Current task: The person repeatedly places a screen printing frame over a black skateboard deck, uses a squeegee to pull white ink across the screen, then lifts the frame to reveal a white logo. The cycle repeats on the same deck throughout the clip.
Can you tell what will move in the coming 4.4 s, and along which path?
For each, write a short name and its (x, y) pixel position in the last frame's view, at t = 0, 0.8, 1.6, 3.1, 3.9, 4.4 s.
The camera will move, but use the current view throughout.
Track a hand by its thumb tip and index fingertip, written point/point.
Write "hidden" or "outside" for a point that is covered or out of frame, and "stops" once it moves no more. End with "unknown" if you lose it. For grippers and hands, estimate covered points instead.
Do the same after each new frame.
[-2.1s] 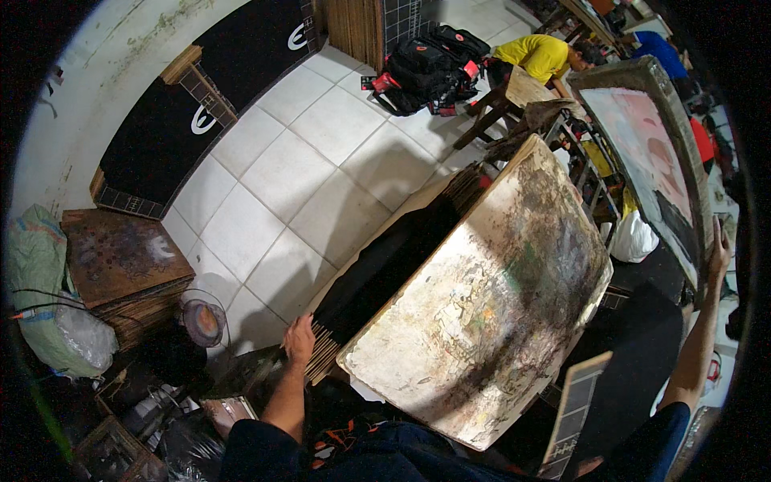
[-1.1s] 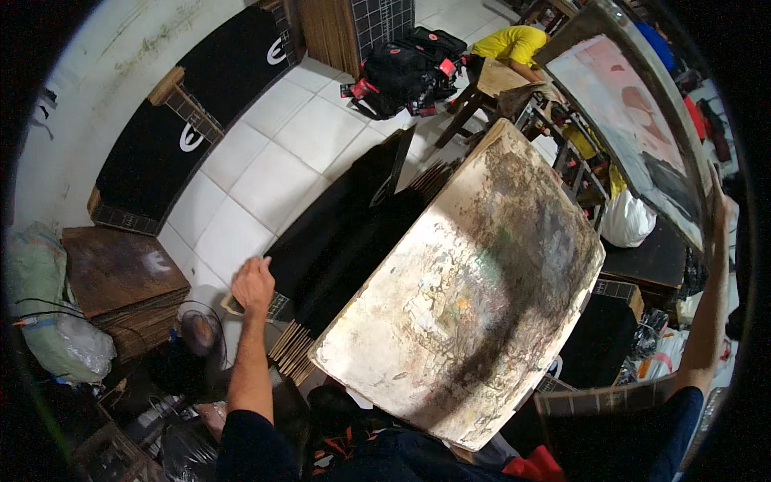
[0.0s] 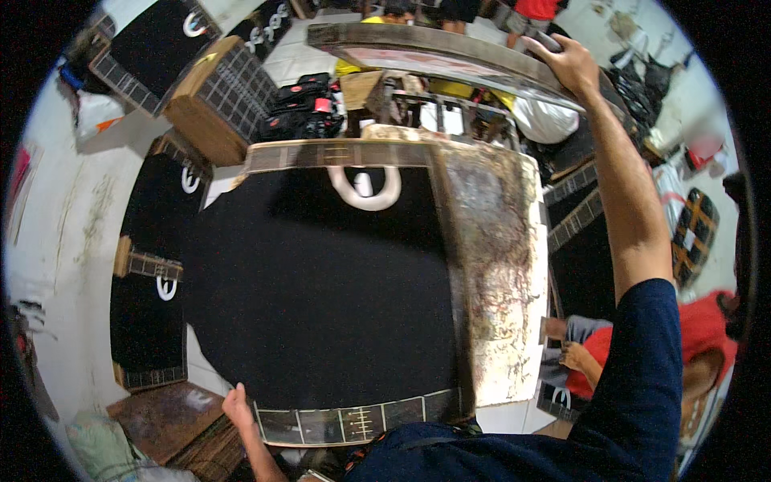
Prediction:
screen printing frame: (440, 63) (454, 57) (461, 60) (433, 173) (440, 171) (431, 172)
small squeegee: (545, 43) hidden (542, 35) (475, 187) (477, 214) (470, 163)
board with black printed fabric: (331, 289) (429, 282) (436, 272) stops
left hand: (238, 382)/(240, 402) (339, 367)/(315, 365) (337, 344)/(305, 334) (389, 249)/(374, 214) stops
right hand: (527, 44)/(547, 44) (522, 26)/(548, 38) (514, 42)/(539, 45) (482, 196)/(480, 181) (482, 218)/(482, 204) (473, 174)/(475, 159)

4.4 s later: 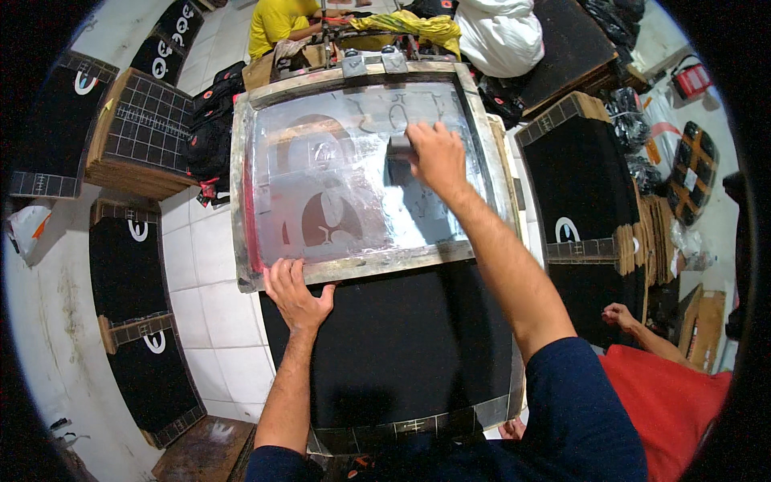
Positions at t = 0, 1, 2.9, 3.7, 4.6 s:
screen printing frame: (359, 172) (360, 174) (354, 9) (336, 3) (334, 19)
small squeegee: (407, 148) (423, 191) outside outside outside
board with black printed fabric: hidden hidden (318, 317) (194, 419) (287, 332)
left hand: (327, 282)/(300, 259) (330, 282)/(301, 262) (318, 395)/(312, 392) outside (250, 444)/(262, 450)
right hand: (415, 161)/(413, 143) (429, 199)/(425, 176) outside outside outside

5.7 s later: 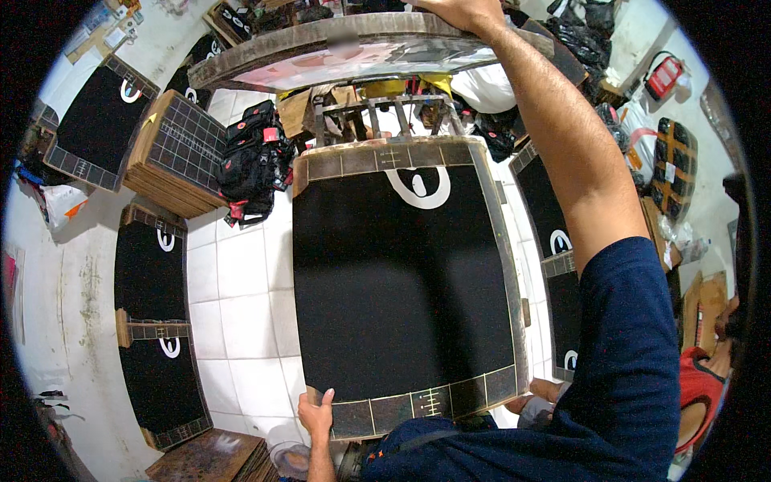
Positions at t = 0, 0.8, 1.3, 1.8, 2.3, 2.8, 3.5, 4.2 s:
screen printing frame: (367, 54) (363, 36) (358, 40) (354, 43) (389, 154) (381, 178) stops
small squeegee: hidden hidden hidden hidden (439, 179) (417, 169) (413, 153) (415, 162)
board with black printed fabric: (405, 283) (407, 262) stops
left hand: (331, 391)/(312, 395) (348, 309)/(316, 291) (432, 181)/(401, 154) (420, 160)/(388, 140) (283, 212)/(308, 211) (372, 264)/(341, 237) stops

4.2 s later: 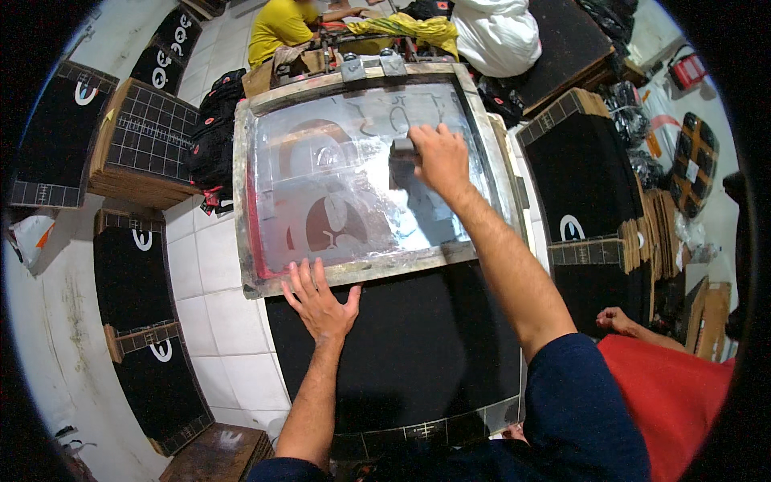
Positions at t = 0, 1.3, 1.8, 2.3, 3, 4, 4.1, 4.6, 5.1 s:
screen printing frame: (361, 177) (369, 174) (366, 175) (365, 177) (334, 71) outside outside outside outside
small squeegee: (411, 151) (425, 223) (425, 212) (422, 202) outside outside hidden hidden outside
board with black printed fabric and red mark: hidden hidden hidden hidden hidden (325, 331) (325, 331) (321, 324) (230, 387)
left hand: (353, 286)/(316, 260) (347, 279)/(319, 260) (350, 285)/(322, 266) (350, 287)/(322, 267) (262, 245)/(140, 210) (327, 407)/(323, 407) (322, 413)/(315, 413) (318, 412)/(317, 413) (227, 480)/(219, 479)
right hand: (419, 162)/(416, 142) (438, 223)/(432, 217) (436, 225)/(427, 201) (437, 217)/(428, 195) (406, 4)/outside outside unknown

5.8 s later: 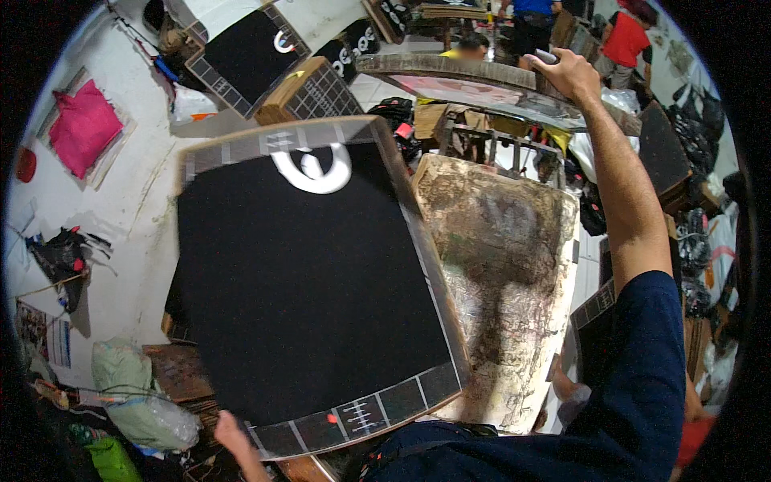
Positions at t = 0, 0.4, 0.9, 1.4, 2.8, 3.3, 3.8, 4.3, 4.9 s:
screen printing frame: (494, 88) (497, 102) (497, 87) (486, 93) hidden hidden hidden (484, 197) (478, 197)
small squeegee: (548, 58) (559, 76) hidden hidden hidden hidden hidden (503, 243) (555, 234)
board with black printed fabric and red mark: (313, 289) (441, 294) (463, 302) stops
left hand: (221, 409)/(233, 421) (321, 341)/(319, 357) (355, 357)/(338, 357) (353, 356)/(331, 350) (526, 222)/(511, 187) (547, 275)/(558, 253) (531, 296)/(528, 262) (397, 227)/(401, 234) (432, 264)/(425, 232)
right hand: (527, 61)/(551, 55) (533, 78)/(560, 69) (528, 50)/(557, 54) (526, 38)/(557, 39) unknown

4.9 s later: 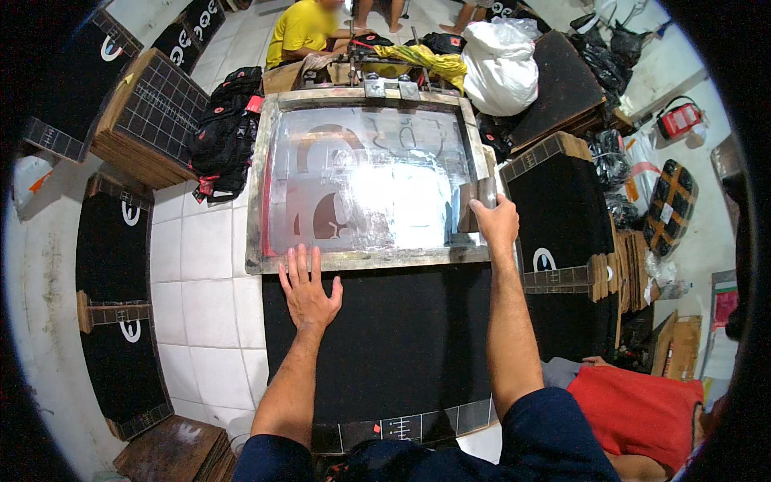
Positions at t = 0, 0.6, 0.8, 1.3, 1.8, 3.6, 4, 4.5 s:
small squeegee: (478, 201) (451, 162) (417, 148) (421, 184) (422, 215) (425, 223) (430, 218) (424, 211)
right hand: (472, 200)/(489, 199) (450, 167)/(462, 161) (427, 160)/(426, 142) (437, 192)/(424, 176) (439, 215)/(430, 201) (439, 228)/(431, 213) (442, 227)/(434, 204) (442, 223)/(431, 201)

